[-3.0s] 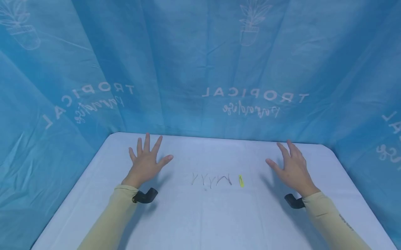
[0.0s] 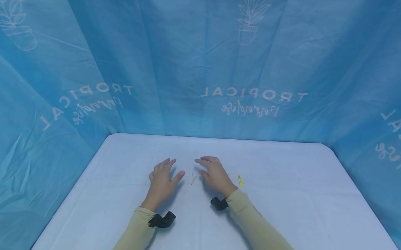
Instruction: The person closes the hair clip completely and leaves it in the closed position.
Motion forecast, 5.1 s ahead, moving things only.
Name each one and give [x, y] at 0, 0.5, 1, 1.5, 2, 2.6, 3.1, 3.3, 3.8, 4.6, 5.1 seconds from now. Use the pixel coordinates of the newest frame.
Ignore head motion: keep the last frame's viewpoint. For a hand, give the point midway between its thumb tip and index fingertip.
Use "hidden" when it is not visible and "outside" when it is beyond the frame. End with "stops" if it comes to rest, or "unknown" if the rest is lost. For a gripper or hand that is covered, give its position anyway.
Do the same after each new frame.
left hand: [180, 167] [184, 170] [187, 173] [190, 177] [192, 181] [192, 182] [190, 183] [189, 182] [186, 180] [183, 177] [183, 176]
right hand: [199, 166] [195, 170] [195, 172] stops

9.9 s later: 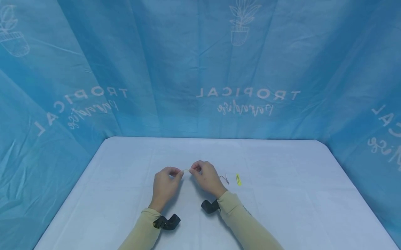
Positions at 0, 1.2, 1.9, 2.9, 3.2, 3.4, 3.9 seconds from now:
pale yellow hair clip: [186, 171] [187, 171] [189, 173] [189, 176] [188, 177] [187, 177] [185, 179]
left hand: [182, 172] [185, 175] [187, 178] [186, 182] stops

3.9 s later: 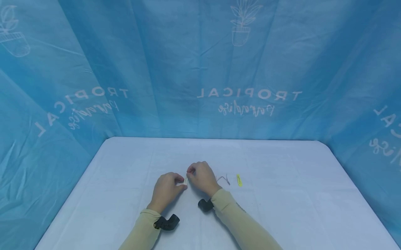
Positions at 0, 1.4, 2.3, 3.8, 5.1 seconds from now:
left hand: [185, 184] [185, 186] [186, 184] [201, 183] [202, 185]
right hand: [189, 174] [187, 177] [197, 166] [206, 171] [205, 175]

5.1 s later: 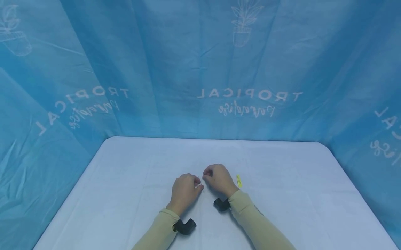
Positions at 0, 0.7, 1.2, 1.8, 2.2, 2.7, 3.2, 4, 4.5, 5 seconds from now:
pale pinkish-white hair clip: [202, 181] [198, 177] [196, 175] stops
left hand: [202, 185] [195, 180] [192, 179] stops

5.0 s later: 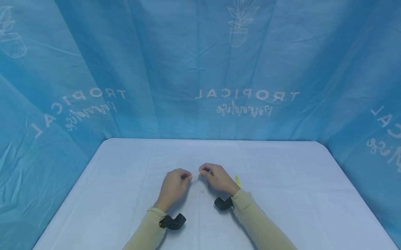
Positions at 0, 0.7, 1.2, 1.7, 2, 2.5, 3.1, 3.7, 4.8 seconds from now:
left hand: [191, 177] [191, 176] [192, 176] [194, 176] [195, 176] [196, 178] [195, 184] [193, 186] [188, 187]
right hand: [200, 173] [200, 171] [201, 170] [202, 170] [201, 170] [200, 171] [198, 174] [195, 176] [191, 177]

